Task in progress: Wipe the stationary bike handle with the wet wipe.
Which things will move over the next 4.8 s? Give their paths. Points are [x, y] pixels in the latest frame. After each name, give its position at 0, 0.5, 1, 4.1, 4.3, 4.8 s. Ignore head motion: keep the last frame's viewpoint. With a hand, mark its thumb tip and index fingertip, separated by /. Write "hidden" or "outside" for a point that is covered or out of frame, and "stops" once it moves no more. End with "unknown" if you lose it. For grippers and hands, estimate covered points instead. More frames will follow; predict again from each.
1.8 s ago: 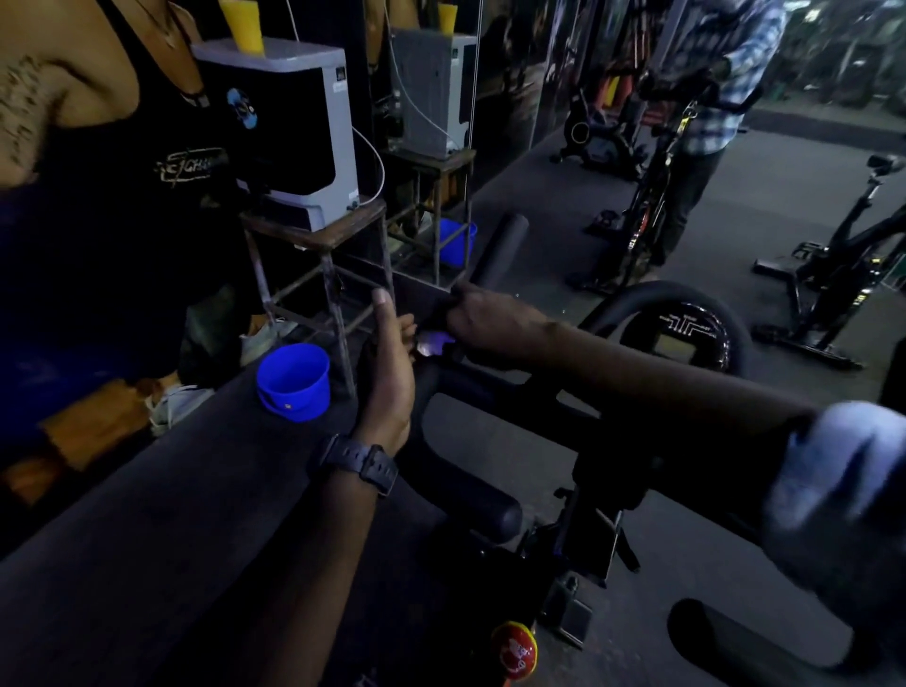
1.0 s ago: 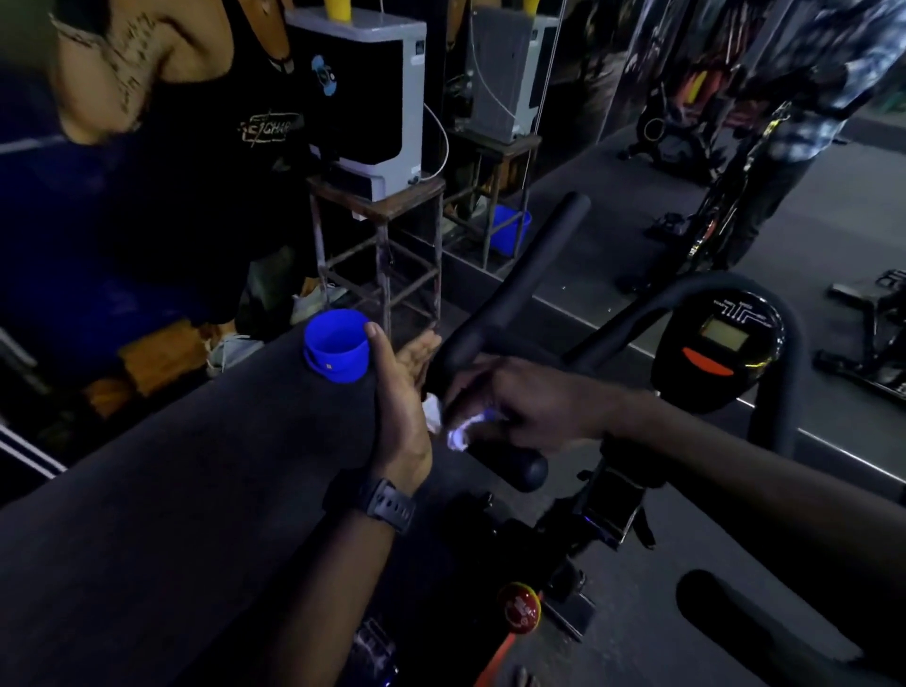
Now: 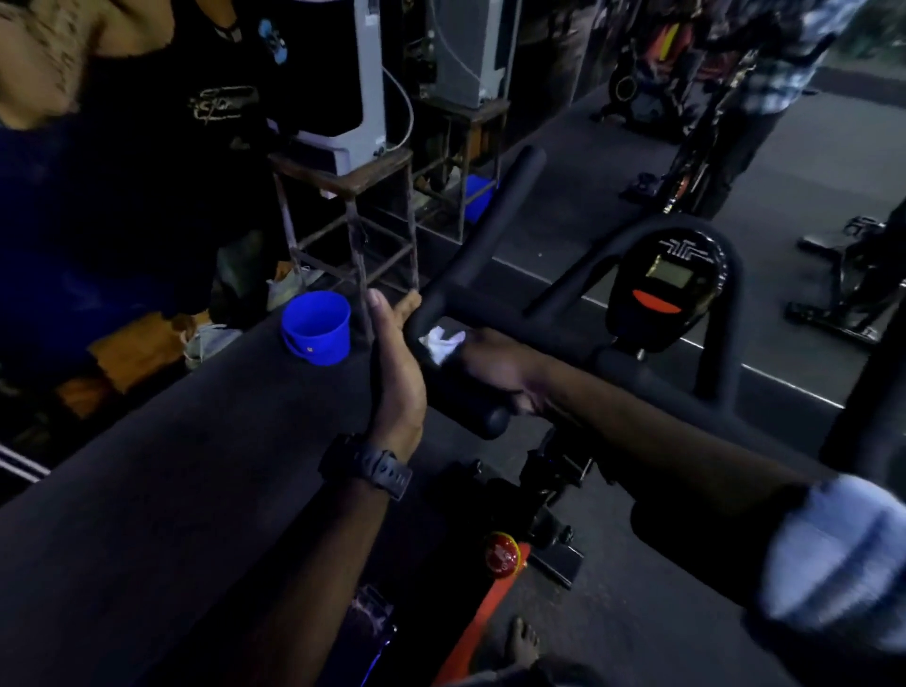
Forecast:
white wet wipe: [442, 344] [516, 415] [441, 371] outside outside outside
left hand: [376, 299]/[426, 296] [374, 315]/[426, 305] [389, 332]/[402, 322] unknown
right hand: [431, 367]/[435, 375] [510, 415]/[508, 431] [454, 400]/[456, 392] outside outside outside

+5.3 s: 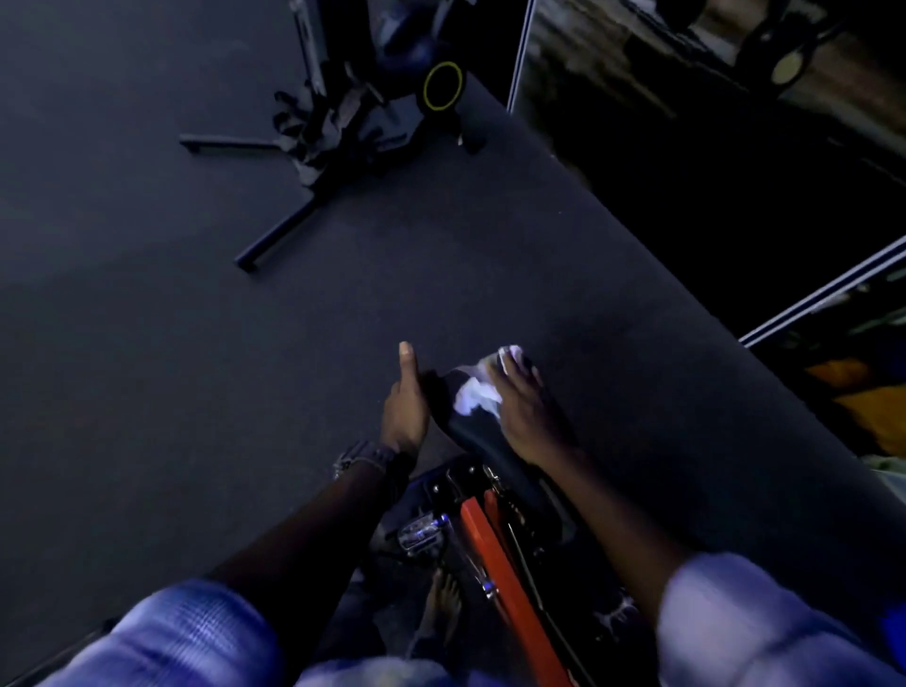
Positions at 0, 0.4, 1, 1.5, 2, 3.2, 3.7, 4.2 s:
white wet wipe: [480, 392] [472, 400] [472, 448] [513, 479] [530, 477] [533, 453] [550, 424] [445, 380]
left hand: [409, 344]/[447, 380] [406, 355]/[447, 387] [445, 377]/[460, 383] [471, 412]/[470, 404] [472, 409]/[470, 404] [464, 416]/[439, 372] [463, 416]/[440, 374] [445, 402]/[430, 407]
right hand: [501, 402]/[496, 370] [498, 400]/[471, 369] [483, 436]/[475, 433] [536, 467]/[526, 457] [530, 471]/[548, 450] [549, 465]/[530, 477] [542, 429]/[538, 434] [463, 377]/[457, 368]

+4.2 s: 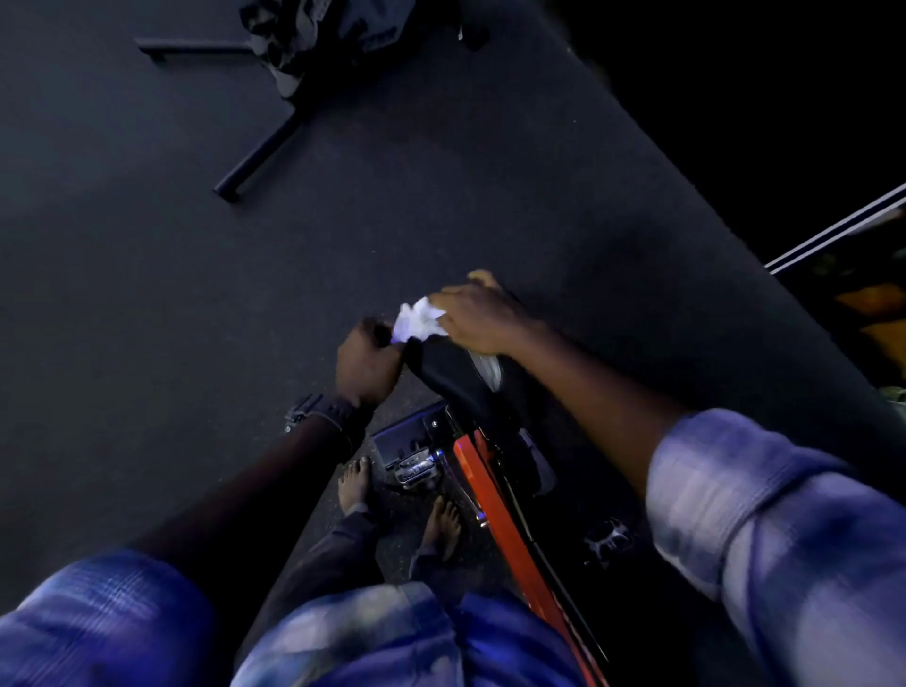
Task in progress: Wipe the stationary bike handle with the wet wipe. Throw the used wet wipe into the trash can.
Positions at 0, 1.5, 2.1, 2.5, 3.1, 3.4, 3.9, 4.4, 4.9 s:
white wet wipe: [419, 320] [536, 501] [556, 477] [483, 302] [471, 418] [484, 387] [452, 184] hidden hidden
left hand: [417, 344]/[401, 351] [462, 355]/[451, 357] [520, 438]/[497, 409] [484, 420]/[461, 367] [461, 384]/[446, 361] [472, 383]/[452, 378] [397, 104]/[376, 88] unknown
right hand: [439, 316]/[433, 306] [550, 502]/[547, 511] [556, 460]/[549, 456] [492, 324]/[487, 295] [479, 390]/[474, 384] [480, 380]/[482, 384] [435, 165]/[443, 169] unknown

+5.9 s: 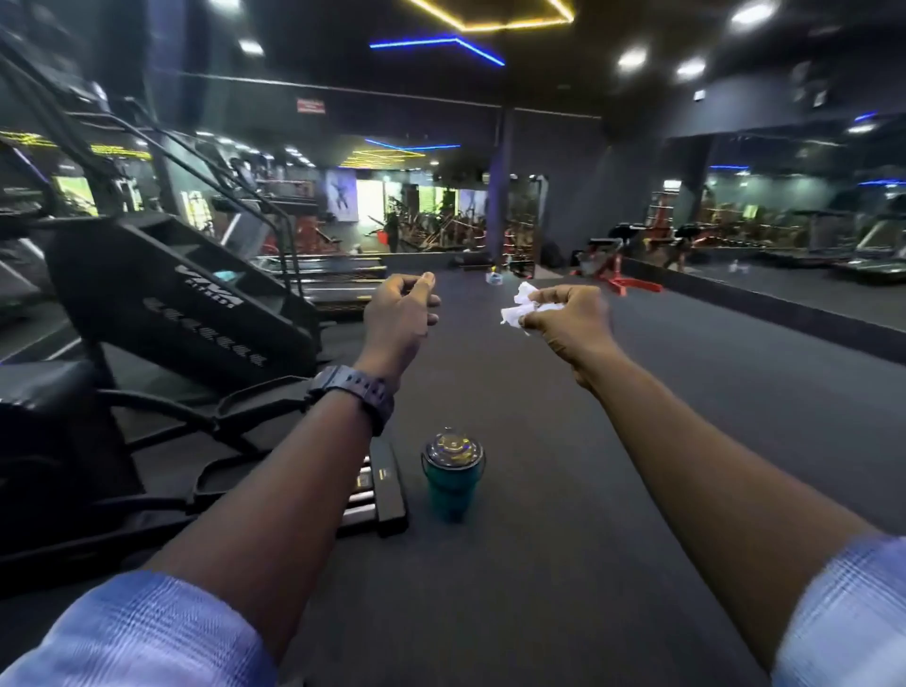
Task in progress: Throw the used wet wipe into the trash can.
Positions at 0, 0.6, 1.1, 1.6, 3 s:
white wet wipe: [525, 306] [506, 323] [496, 356] [472, 345] [464, 343]
left hand: [426, 271]/[433, 286] [468, 301]/[476, 311] [459, 329]/[466, 337] [440, 315]/[445, 321] [439, 311]/[444, 317]
right hand: [513, 322]/[520, 306] [505, 329]/[505, 322] [494, 360]/[495, 354] [471, 347]/[472, 343] [462, 344]/[463, 341]

